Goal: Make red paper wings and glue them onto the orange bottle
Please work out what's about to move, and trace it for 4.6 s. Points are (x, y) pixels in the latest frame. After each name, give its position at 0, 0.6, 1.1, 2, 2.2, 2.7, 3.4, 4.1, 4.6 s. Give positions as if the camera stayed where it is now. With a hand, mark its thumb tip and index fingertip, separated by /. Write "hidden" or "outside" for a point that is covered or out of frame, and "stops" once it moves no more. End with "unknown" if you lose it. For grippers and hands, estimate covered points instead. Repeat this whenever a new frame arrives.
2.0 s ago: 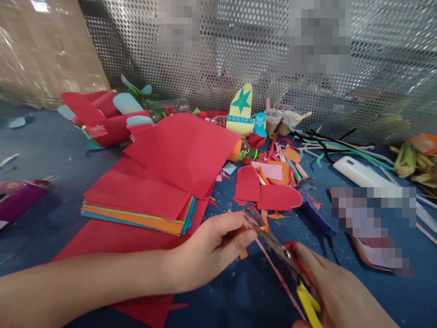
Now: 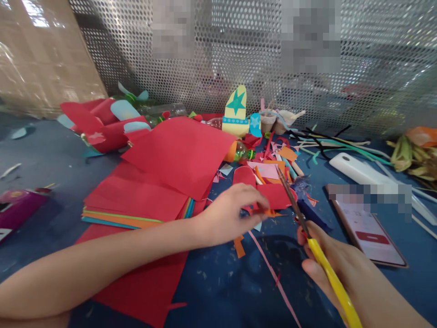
scissors with yellow and red handles: (308, 237) (308, 243) (306, 249) (305, 240) (301, 232) (294, 233) (293, 225) stops
rounded red paper wing: (244, 177) (244, 177) (244, 177) (244, 177) (244, 177) (244, 177) (244, 177) (244, 177) (250, 189)
short orange paper strip: (268, 213) (260, 187) (266, 199) (259, 193) (244, 179) (266, 233) (265, 237) (258, 248) (259, 247)
short orange paper strip: hidden hidden hidden hidden (225, 209) (230, 210) (238, 213) (254, 225) (233, 211)
left hand: (265, 214)/(269, 215) (247, 190)/(232, 192) (253, 204)/(240, 202) (250, 201)/(239, 200) (235, 180)/(235, 180) (248, 234)/(251, 234) (231, 212)/(232, 214) (244, 226)/(250, 228) (242, 191)/(259, 191)
right hand: (304, 254)/(296, 229) (317, 282)/(288, 248) (316, 299)/(276, 249) (303, 269)/(301, 261) (294, 241)/(308, 247) (291, 256)/(289, 225) (283, 239)/(275, 238) (277, 250)/(269, 248) (277, 246)/(269, 248)

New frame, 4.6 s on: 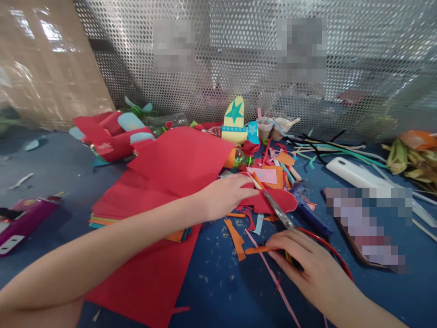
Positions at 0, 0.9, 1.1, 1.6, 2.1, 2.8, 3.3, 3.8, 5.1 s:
rounded red paper wing: (249, 194) (245, 196) (261, 210) (275, 246) (274, 242) (280, 246) (281, 250) (283, 253) (288, 228)
short orange paper strip: (258, 250) (265, 238) (299, 215) (276, 223) (275, 226) (275, 227) (278, 233) hidden hidden
left hand: (242, 196)/(258, 196) (240, 194)/(249, 198) (258, 199)/(253, 194) (269, 229)/(262, 209) (270, 234)/(269, 222) (270, 232)/(269, 224) (268, 235)/(266, 236) (262, 234)/(265, 233) (260, 263)/(301, 279)
right hand: (276, 249)/(268, 252) (280, 241)/(271, 235) (313, 226)/(312, 222) (295, 243)/(288, 233) (294, 242)/(289, 238) (298, 243)/(297, 239) (300, 245)/(301, 245) (295, 248)/(290, 245) (313, 286)/(298, 261)

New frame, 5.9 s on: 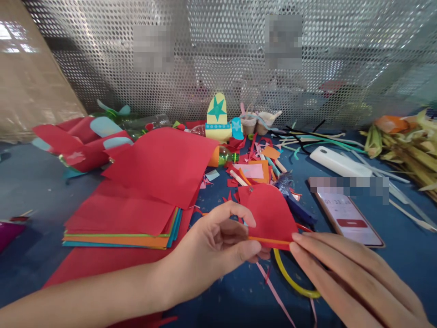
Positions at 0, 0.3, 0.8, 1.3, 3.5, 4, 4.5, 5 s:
rounded red paper wing: (270, 217) (268, 213) (266, 206) (237, 207) (217, 194) (237, 215) (277, 219) (260, 130)
short orange paper strip: (270, 241) (272, 243) (273, 239) (244, 233) (225, 215) (244, 247) (282, 244) (268, 143)
dark blue hot glue gun: (300, 211) (300, 211) (300, 211) (300, 211) (306, 242) (292, 222) (316, 214) (315, 211)
long curled orange paper strip: hidden hidden hidden hidden (284, 237) (272, 196) (286, 180) (263, 173)
left hand: (262, 247)/(253, 231) (257, 249)/(255, 247) (247, 240)/(250, 245) (225, 236)/(227, 240) (211, 224)/(210, 223) (225, 248)/(219, 246) (260, 242)/(255, 239) (259, 148)/(256, 146)
right hand: (333, 297)/(289, 263) (328, 298)/(286, 266) (282, 246)/(283, 242) (285, 225)/(284, 222) (291, 262)/(287, 241) (274, 234)/(279, 233) (285, 224)/(288, 221) (291, 216)/(292, 213)

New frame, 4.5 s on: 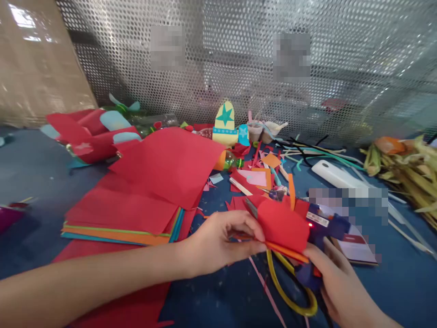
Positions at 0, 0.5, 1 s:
rounded red paper wing: (283, 227) (268, 139) (277, 139)
short orange paper strip: (287, 252) (276, 152) hidden
long curled orange paper strip: (292, 190) (268, 180) (253, 156)
left hand: (265, 249)/(260, 245) (266, 155)/(264, 154) (266, 149)/(264, 149)
right hand: (289, 232)/(292, 230) (296, 225)/(295, 223) (285, 232)/(287, 241)

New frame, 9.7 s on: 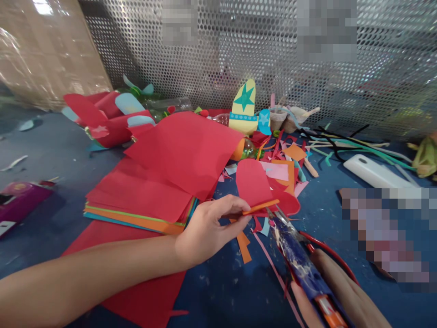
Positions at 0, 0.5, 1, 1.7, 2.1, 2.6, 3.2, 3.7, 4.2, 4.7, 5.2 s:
rounded red paper wing: (253, 185) (253, 185) (251, 184) (263, 196) (275, 217) (276, 218) (280, 226) (273, 217) (278, 220) (274, 238) (278, 251)
short orange paper strip: (262, 207) (261, 206) (259, 203) (269, 221) (281, 247) (280, 250) (278, 258) (275, 244) hidden hidden hidden
dark blue hot glue gun: (302, 264) (316, 257) (332, 248) (326, 245) (316, 217) stops
left hand: (245, 218)/(249, 216) (245, 216)/(248, 215) (244, 212)/(245, 211) (249, 228)/(252, 227) (257, 247)/(261, 251) (258, 250)/(261, 255) (261, 262)/(257, 261) (266, 242)/(261, 237) (266, 258)/(268, 248) (265, 238)/(263, 240) (263, 237)/(262, 236)

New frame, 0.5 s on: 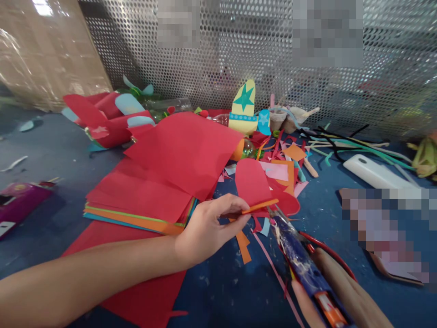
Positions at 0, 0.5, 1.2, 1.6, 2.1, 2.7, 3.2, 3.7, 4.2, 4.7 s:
rounded red paper wing: (253, 185) (251, 184) (263, 196) (275, 217) (276, 218) (279, 226) (273, 218) (278, 220) (274, 238) (278, 251)
short orange paper strip: (261, 206) (258, 203) (269, 221) (281, 247) (280, 250) (278, 258) (275, 244) hidden hidden hidden
dark blue hot glue gun: (316, 257) (332, 248) (325, 245) (315, 217) stops
left hand: (244, 217)/(248, 215) (244, 213)/(245, 212) (249, 228)/(252, 227) (257, 247)/(261, 251) (258, 251)/(261, 255) (261, 262)/(257, 261) (266, 242)/(260, 237) (266, 258)/(268, 248) (265, 239)/(262, 241) (263, 238)/(262, 236)

